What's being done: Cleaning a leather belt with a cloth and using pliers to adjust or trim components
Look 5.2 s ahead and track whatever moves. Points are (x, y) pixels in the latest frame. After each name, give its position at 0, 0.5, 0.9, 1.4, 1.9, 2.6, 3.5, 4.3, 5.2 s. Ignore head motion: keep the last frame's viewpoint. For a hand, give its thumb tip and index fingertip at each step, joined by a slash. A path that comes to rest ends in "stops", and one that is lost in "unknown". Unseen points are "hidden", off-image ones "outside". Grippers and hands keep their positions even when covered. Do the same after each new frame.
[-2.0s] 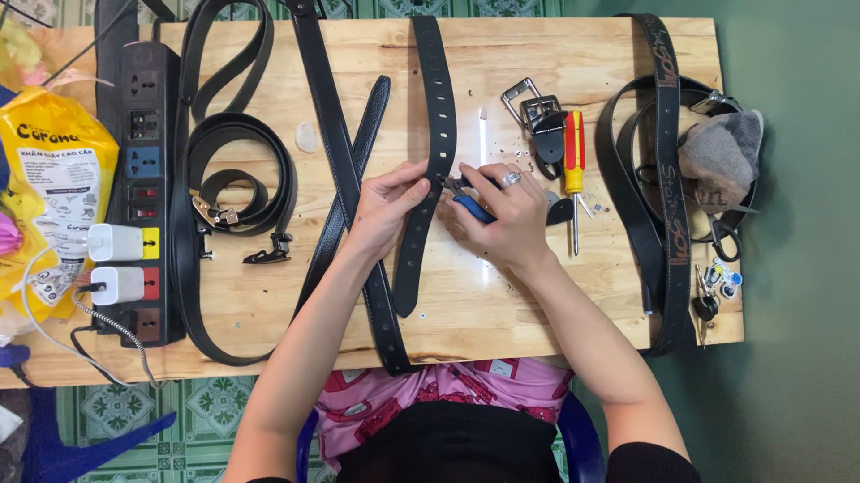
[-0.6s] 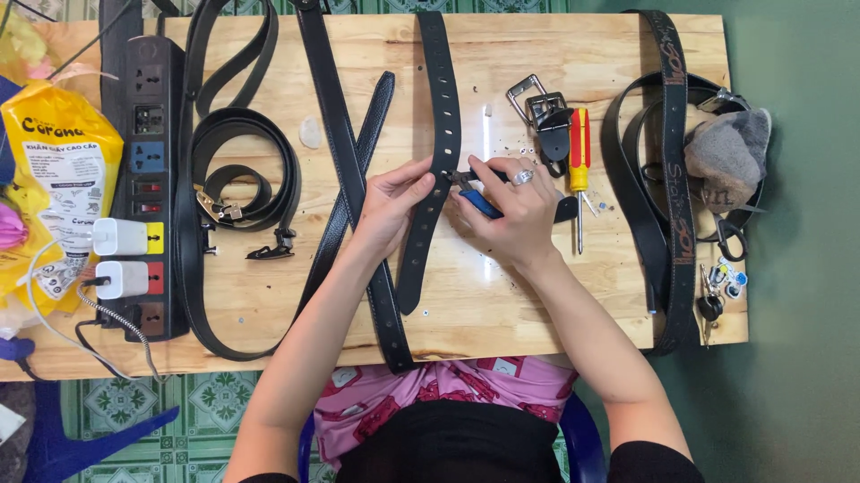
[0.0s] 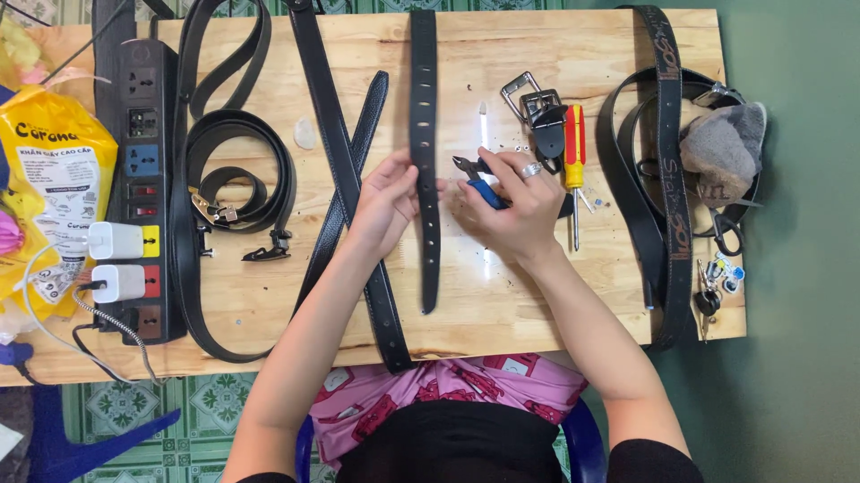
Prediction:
blue-handled cutting pliers: (480, 181) (474, 183) (469, 188) (467, 191) (471, 183) (473, 184) (459, 198) (470, 192) (472, 182)
left hand: (417, 169)/(422, 154) (417, 162)/(435, 158) (409, 152)/(423, 165) (415, 162)/(422, 179) (432, 188)/(434, 167) (442, 188)/(429, 159) (428, 181)/(420, 151) (434, 180)/(426, 147) (426, 175)/(422, 145)
right hand: (461, 180)/(480, 152) (458, 181)/(475, 151) (454, 189)/(468, 157) (451, 188)/(465, 157) (456, 181)/(474, 150) (456, 184)/(471, 153) (447, 201)/(457, 168) (459, 195)/(464, 166) (460, 185)/(473, 151)

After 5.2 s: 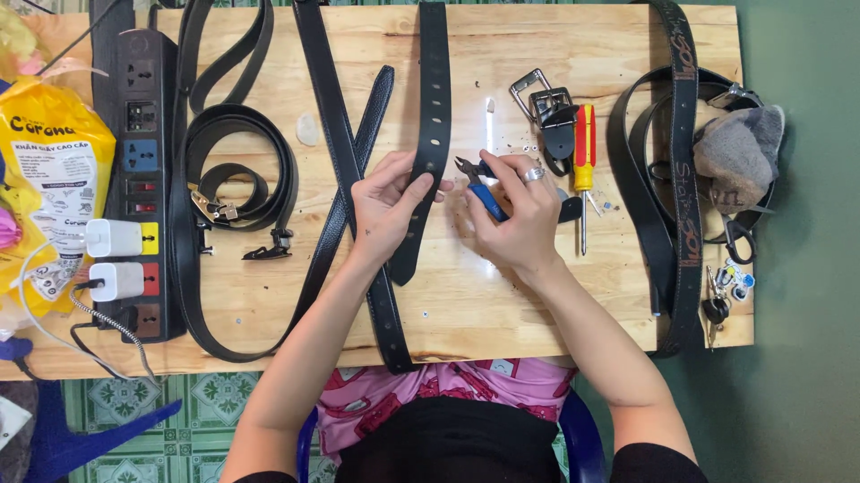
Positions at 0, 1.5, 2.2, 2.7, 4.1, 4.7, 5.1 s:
black leather belt with punched holes: (433, 145) (444, 150) (437, 150) (448, 152) stops
blue-handled cutting pliers: (480, 184) (483, 186) (478, 192) (473, 194) stops
right hand: (467, 187)/(481, 152) (467, 192)/(482, 152) (463, 192)/(473, 154) (458, 192)/(469, 160) (457, 200)/(466, 175) (461, 204)/(467, 175) (454, 201)/(468, 171)

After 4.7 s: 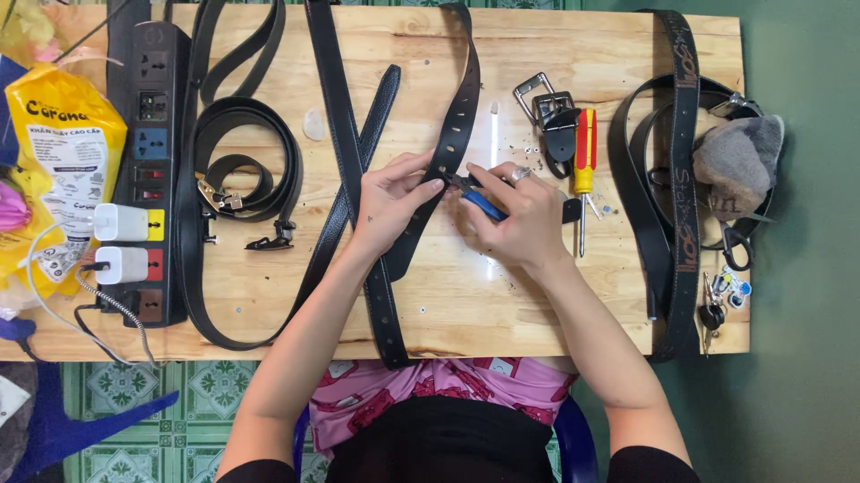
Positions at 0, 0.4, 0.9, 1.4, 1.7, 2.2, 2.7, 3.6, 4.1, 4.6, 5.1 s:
black leather belt with punched holes: (450, 149) (450, 149) (447, 149) (448, 148) (447, 148) (447, 148) (448, 147) (449, 148) (443, 148) (462, 156) (467, 158)
left hand: (442, 182)/(435, 148) (444, 181)/(435, 149) (443, 182)/(432, 146) (443, 185)/(431, 151) (443, 184)/(431, 149) (441, 186)/(431, 150) (444, 185)/(433, 148) (442, 184)/(434, 149) (445, 183)/(432, 148) (459, 200)/(450, 165) (461, 202)/(454, 167)
right hand: (463, 200)/(470, 172) (456, 197)/(470, 168) (458, 198)/(466, 174) (454, 199)/(465, 169) (454, 198)/(463, 171) (449, 199)/(457, 170) (448, 194)/(458, 171) (447, 197)/(463, 176) (466, 183)/(479, 155) (460, 185)/(464, 186) (474, 183)/(477, 178)

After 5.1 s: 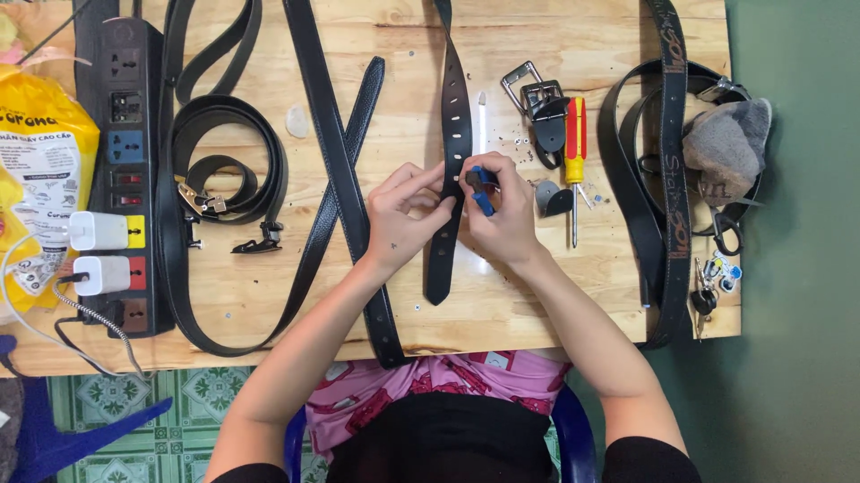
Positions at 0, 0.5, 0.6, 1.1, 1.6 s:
blue-handled cutting pliers: (481, 189) (472, 189) (468, 192) stops

